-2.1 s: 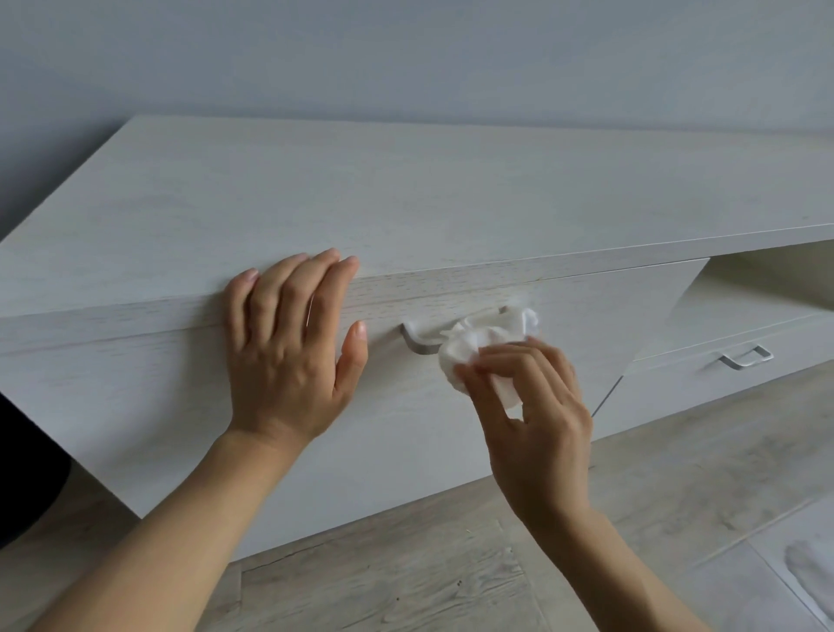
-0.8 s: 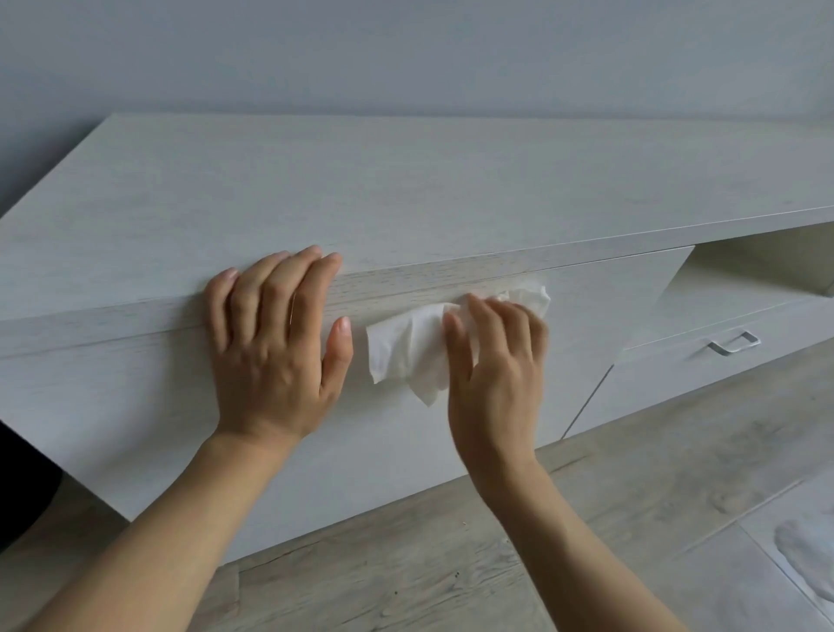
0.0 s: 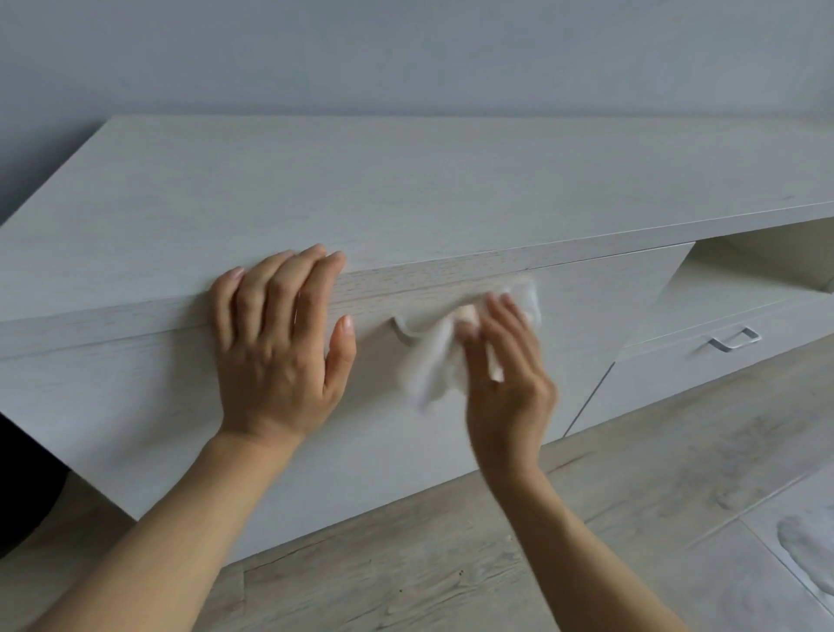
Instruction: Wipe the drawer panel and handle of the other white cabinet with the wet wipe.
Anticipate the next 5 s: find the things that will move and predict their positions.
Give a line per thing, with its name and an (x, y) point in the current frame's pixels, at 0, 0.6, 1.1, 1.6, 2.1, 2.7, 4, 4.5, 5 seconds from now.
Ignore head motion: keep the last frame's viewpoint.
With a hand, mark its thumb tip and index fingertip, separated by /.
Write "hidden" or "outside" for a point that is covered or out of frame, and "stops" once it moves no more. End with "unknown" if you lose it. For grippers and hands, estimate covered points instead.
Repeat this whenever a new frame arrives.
white wet wipe: (451, 341) (430, 338) (456, 325) (464, 328) (438, 331) (439, 332) (439, 317) (439, 351) (422, 355)
right hand: (466, 329)/(470, 312) (399, 335)/(445, 300) (452, 331)/(466, 306) (448, 323)/(478, 300) (405, 321)/(460, 291) (410, 316)/(441, 290) (392, 323)/(392, 317) (426, 328)/(433, 322) (411, 329)/(418, 327)

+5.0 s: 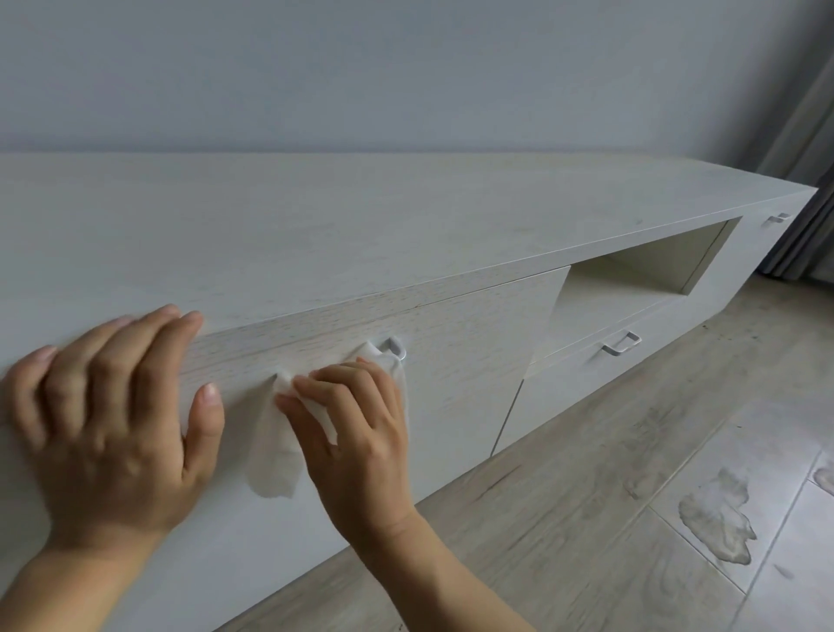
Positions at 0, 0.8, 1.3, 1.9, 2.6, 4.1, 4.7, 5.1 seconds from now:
white wet wipe: (310, 412) (320, 402) (312, 403) (303, 405) (275, 407) (400, 335) (380, 348) (378, 352)
left hand: (195, 374)/(179, 305) (201, 367)/(184, 308) (196, 369)/(175, 309) (119, 392)/(108, 322) (134, 384)/(113, 324) (124, 382)/(103, 327) (129, 381)/(110, 326) (128, 381)/(104, 323)
right hand: (295, 384)/(304, 381) (302, 386)/(324, 377) (295, 387)/(318, 376) (280, 386)/(291, 379) (284, 388)/(296, 375) (399, 344)/(391, 338) (340, 363)/(364, 356) (363, 361)/(370, 332)

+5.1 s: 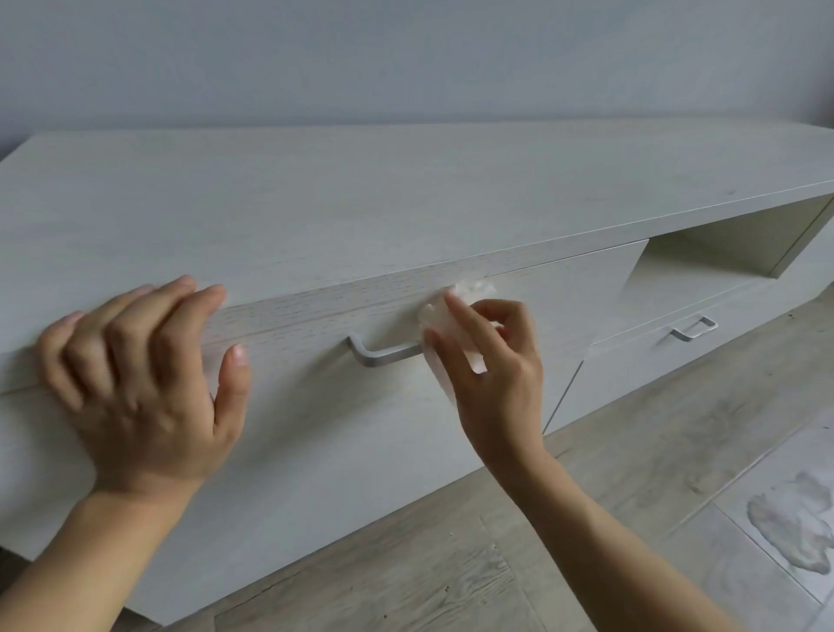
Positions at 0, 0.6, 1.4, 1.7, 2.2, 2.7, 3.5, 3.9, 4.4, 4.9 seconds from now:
white wet wipe: (447, 321) (385, 336) (363, 335) (499, 321) (453, 330) (386, 334) (409, 344) (406, 361) (411, 334) (399, 348)
right hand: (432, 329)/(439, 301) (382, 353)/(384, 335) (352, 346)/(350, 343) (533, 287)/(539, 283) (456, 324)/(458, 297) (374, 354)/(370, 343) (382, 347)/(389, 336) (365, 356)/(383, 347) (370, 354)/(371, 334) (388, 354)/(403, 337)

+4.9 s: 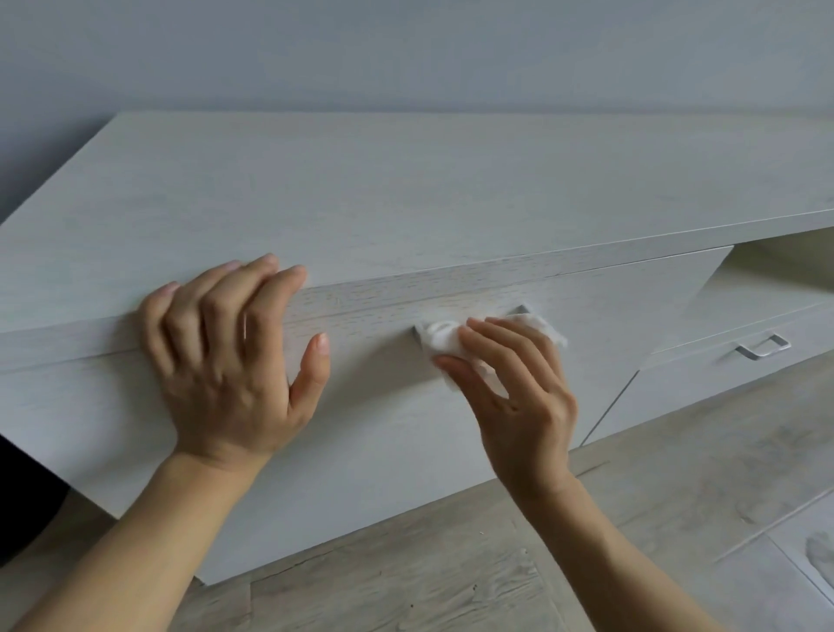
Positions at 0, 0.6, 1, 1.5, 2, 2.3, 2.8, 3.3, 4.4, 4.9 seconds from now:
white wet wipe: (463, 341) (465, 325) (470, 337) (452, 346) (504, 316) (509, 326) (518, 323) (466, 334) (471, 329) (459, 329)
right hand: (452, 346)/(468, 331) (417, 346)/(418, 331) (497, 336)/(498, 316) (463, 347)/(462, 327) (525, 334)/(516, 305) (537, 316)/(524, 304) (528, 320)/(529, 298) (477, 330)/(477, 316) (473, 329)/(479, 319) (472, 340)/(475, 327)

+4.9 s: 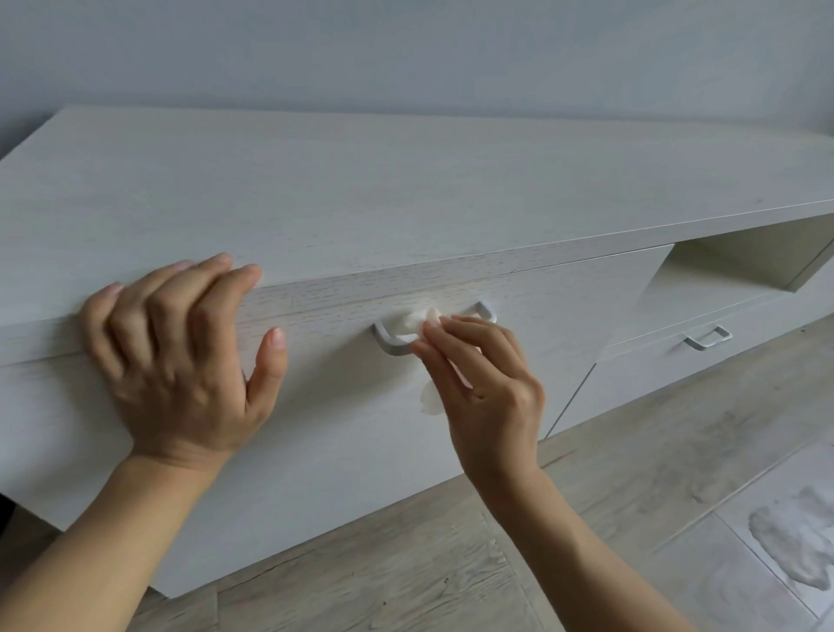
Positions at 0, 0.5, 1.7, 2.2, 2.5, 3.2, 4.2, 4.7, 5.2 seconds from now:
white wet wipe: (420, 326) (405, 331) (408, 339) (487, 321) (473, 343) (737, 358) (789, 322) (719, 335) (706, 342)
left hand: (264, 315)/(237, 261) (265, 317)/(241, 263) (264, 311)/(232, 258) (268, 312)/(233, 258) (269, 312)/(238, 259) (686, 263)/(665, 246) (681, 349)/(648, 324) (688, 351)/(654, 321) (689, 350)/(657, 320)
right hand: (432, 336)/(435, 324) (414, 340)/(417, 328) (397, 338)/(410, 326) (491, 313)/(492, 309) (479, 327)/(487, 310) (760, 369)/(751, 361) (790, 329)/(785, 324) (733, 334)/(711, 326) (720, 341)/(700, 338)

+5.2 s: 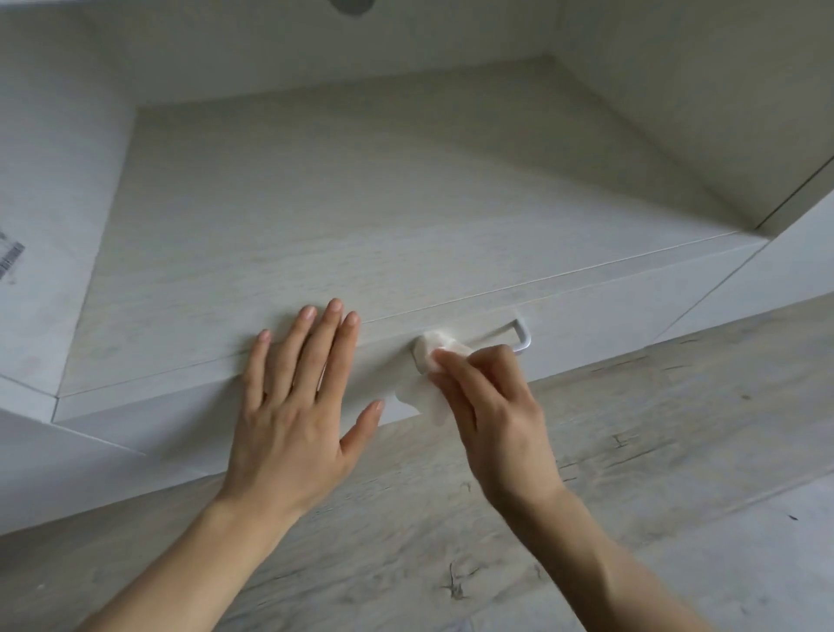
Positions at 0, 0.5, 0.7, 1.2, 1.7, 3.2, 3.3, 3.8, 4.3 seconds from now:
white wet wipe: (430, 365) (463, 370) (475, 364) (510, 388) (497, 404) (453, 354) (461, 354) (448, 371) (458, 356)
left hand: (378, 382)/(340, 307) (378, 380)/(341, 310) (410, 368)/(381, 312) (464, 355)/(450, 360) (463, 387)/(434, 364) (353, 370)/(337, 295) (355, 371)/(339, 298) (359, 371)/(341, 300) (330, 356)/(311, 291)
right hand: (443, 369)/(438, 349) (489, 355)/(479, 333) (490, 360)/(487, 328) (485, 383)/(463, 339) (504, 344)/(530, 353) (439, 365)/(452, 350) (451, 366)/(465, 348) (422, 363)/(443, 367) (439, 368)/(461, 347)

